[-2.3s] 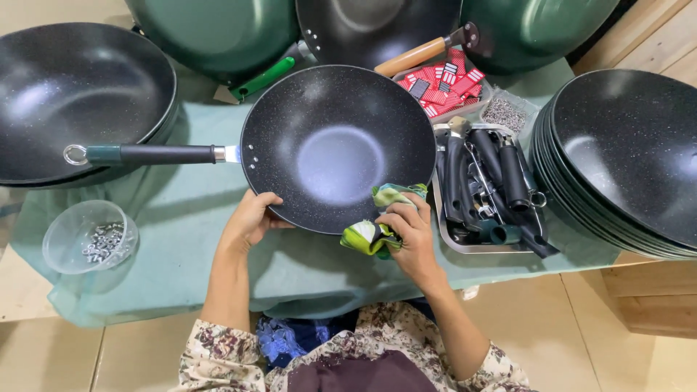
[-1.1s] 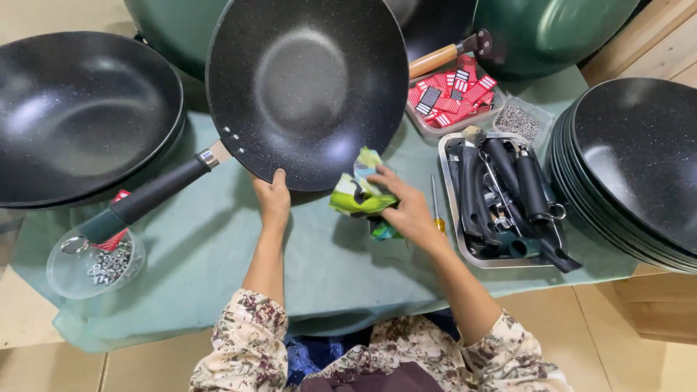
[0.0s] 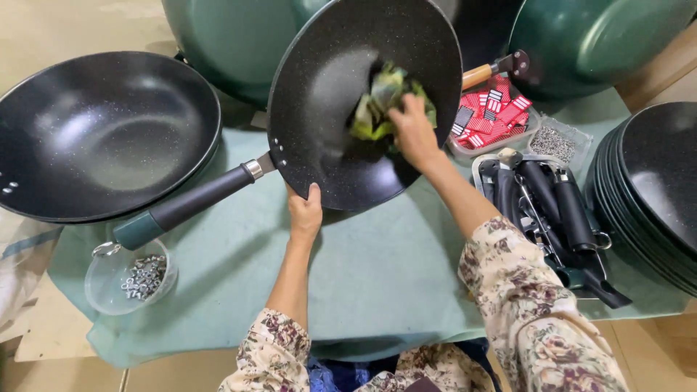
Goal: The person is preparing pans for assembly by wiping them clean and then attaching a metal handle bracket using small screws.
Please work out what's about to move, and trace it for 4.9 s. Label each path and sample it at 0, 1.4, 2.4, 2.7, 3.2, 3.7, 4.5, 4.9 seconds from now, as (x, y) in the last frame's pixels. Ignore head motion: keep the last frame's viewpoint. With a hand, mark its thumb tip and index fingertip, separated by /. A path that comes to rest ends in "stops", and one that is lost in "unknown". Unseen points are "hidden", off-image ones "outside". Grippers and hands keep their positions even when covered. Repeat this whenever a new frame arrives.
green patterned cloth: (389, 103) (398, 95) (299, 79) (341, 113) (318, 131) (321, 108) (324, 147) (366, 83)
right hand: (400, 123)/(393, 118) (390, 129)/(388, 97) (304, 115)/(291, 81) (347, 124)/(339, 119) (314, 171)/(294, 146) (314, 141)/(296, 109) (332, 168)/(301, 155) (374, 120)/(349, 77)

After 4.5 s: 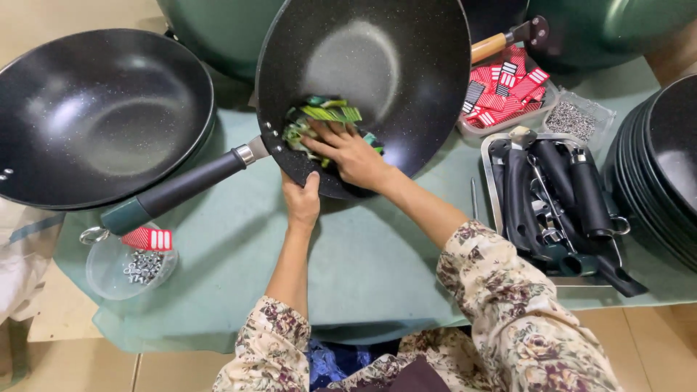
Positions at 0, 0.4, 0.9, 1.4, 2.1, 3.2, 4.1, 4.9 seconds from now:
black speckled wok with black and green handle: (364, 78) (367, 79) (363, 81) (370, 79) (372, 84) (378, 85) (382, 81) (372, 87)
green patterned cloth: (325, 128) (372, 56) (392, 122) (309, 139) (141, 194) (362, 62) (356, 45) (421, 109)
right hand: (333, 150)/(300, 137) (378, 99)/(349, 51) (391, 145)/(376, 139) (326, 170)/(293, 144) (169, 231)/(147, 226) (365, 121)/(352, 64) (350, 100)/(335, 47) (406, 149)/(402, 127)

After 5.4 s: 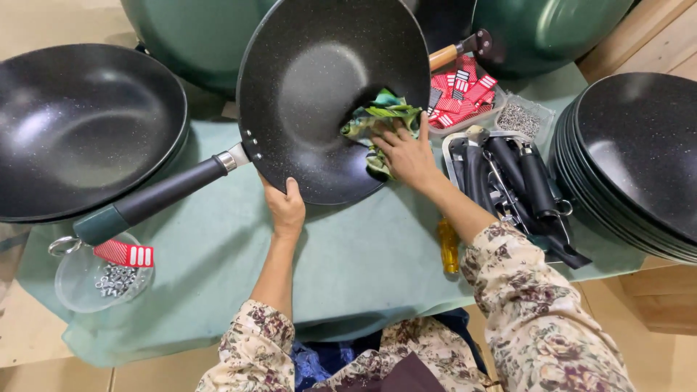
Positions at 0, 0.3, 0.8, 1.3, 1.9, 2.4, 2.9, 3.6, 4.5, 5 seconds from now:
black speckled wok with black and green handle: (333, 94) (328, 94) (321, 95) (321, 94) (293, 69) (86, 57) (15, 115) (20, 131) (43, 133) (46, 129)
green patterned cloth: (381, 126) (328, 190) (414, 213) (425, 218) stops
left hand: (289, 178)/(260, 161) (286, 178)/(256, 162) (283, 181)/(254, 163) (282, 183)/(254, 165) (248, 170)/(212, 145) (61, 172)/outside outside outside outside outside
right hand: (385, 151)/(374, 139) (347, 220)/(315, 195) (424, 223)/(419, 224) (405, 140)/(426, 106) (395, 121)/(399, 104) (248, 142)/(227, 88) (198, 181)/(145, 133) (184, 183)/(134, 135) (194, 194)/(151, 148) (204, 194)/(162, 156)

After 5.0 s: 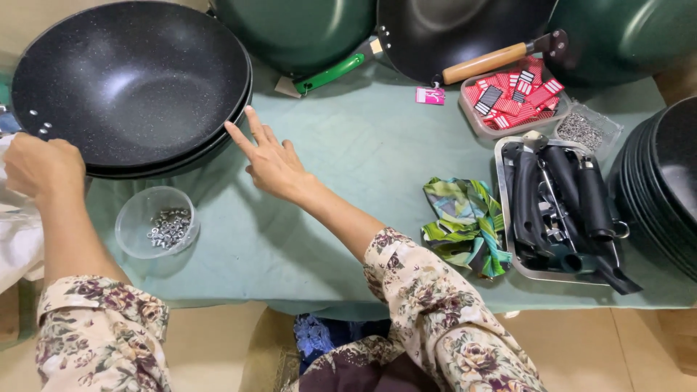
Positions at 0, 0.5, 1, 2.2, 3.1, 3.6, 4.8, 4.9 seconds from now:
black speckled wok with black and green handle: (131, 85) (142, 90) (225, 94) stops
handleless green wok with black interior: (684, 176) (684, 176) (684, 176) outside outside (645, 129) (469, 112) (454, 106)
left hand: (49, 146)/(40, 150) (51, 113)/(59, 131) (485, 125)/(493, 121) (682, 187)/(675, 146) (688, 161)/(668, 120) (492, 196)/(481, 158) (423, 221)/(422, 199) (409, 215)/(401, 186)
right hand: (257, 166)/(227, 123) (369, 183)/(365, 143) (685, 219)/(682, 201) outside outside outside (490, 61)/(483, 32) (509, 75)/(504, 46)

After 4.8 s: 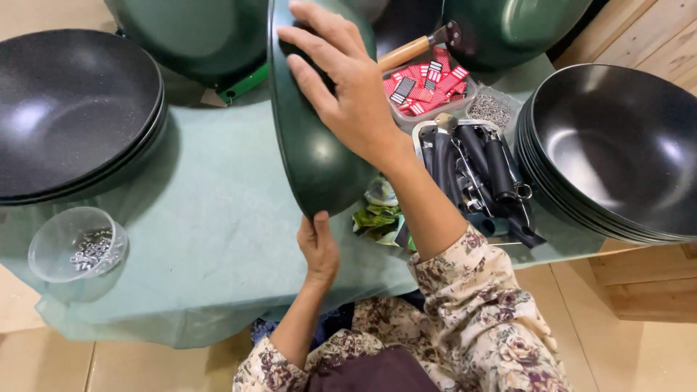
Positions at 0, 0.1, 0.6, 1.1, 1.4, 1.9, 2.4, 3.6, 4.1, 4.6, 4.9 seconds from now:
green patterned cloth: (381, 216) (381, 216) (381, 216) (381, 216) (381, 216) (381, 216) (390, 202) (350, 244) stops
handleless green wok with black interior: (325, 107) (310, 102) (278, 103) (284, 120) (281, 136) (282, 147) (289, 148) (314, 140) (324, 154) stops
left hand: (320, 214)/(322, 194) (301, 210)/(298, 184) (226, 181)/(247, 162) (205, 155)/(229, 160) (199, 173)/(222, 176) (198, 178)/(218, 182) (202, 177)/(221, 180) (218, 172)/(240, 168) (241, 170)/(258, 176) (257, 187)/(249, 185) (292, 205)/(260, 189)
right hand: (293, 57)/(281, 32) (326, 69)/(313, 43) (374, 141)/(372, 130) (378, 143)/(373, 140) (373, 147)/(373, 144) (384, 179)/(382, 155) (405, 209)/(388, 197) (361, 216)/(365, 209) (380, 226)/(403, 206) (383, 219)/(407, 200) (381, 220)/(407, 197)

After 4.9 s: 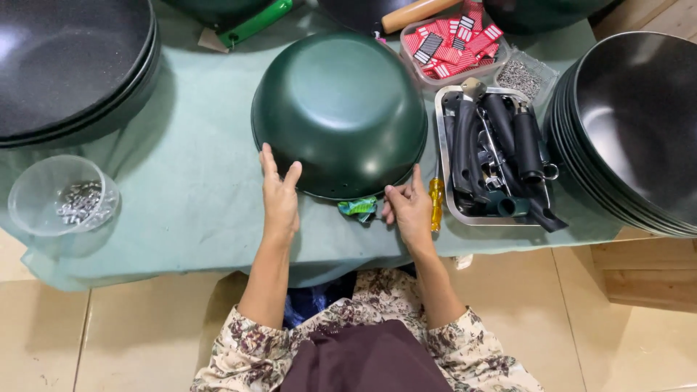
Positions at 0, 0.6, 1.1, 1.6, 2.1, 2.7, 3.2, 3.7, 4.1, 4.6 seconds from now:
round clear plastic tub of screws: (64, 196) (64, 196) (106, 192) (192, 177) (215, 171) (222, 168) (229, 173) (223, 177) stops
left hand: (297, 165)/(262, 145) (65, 240)/(48, 232) (115, 226)/(61, 212) (197, 210)/(150, 190) (210, 204)/(176, 178) (215, 204)/(184, 177) (220, 205)/(190, 177) (220, 205)/(183, 179) stops
right hand: (390, 188)/(418, 165) (223, 189)/(201, 177) (179, 201)/(154, 192) (231, 167)/(215, 159) (214, 197)/(202, 164) (212, 198)/(195, 181) (221, 181)/(210, 177) (227, 163)/(213, 154) (227, 153)/(207, 152) (235, 175)/(208, 153)

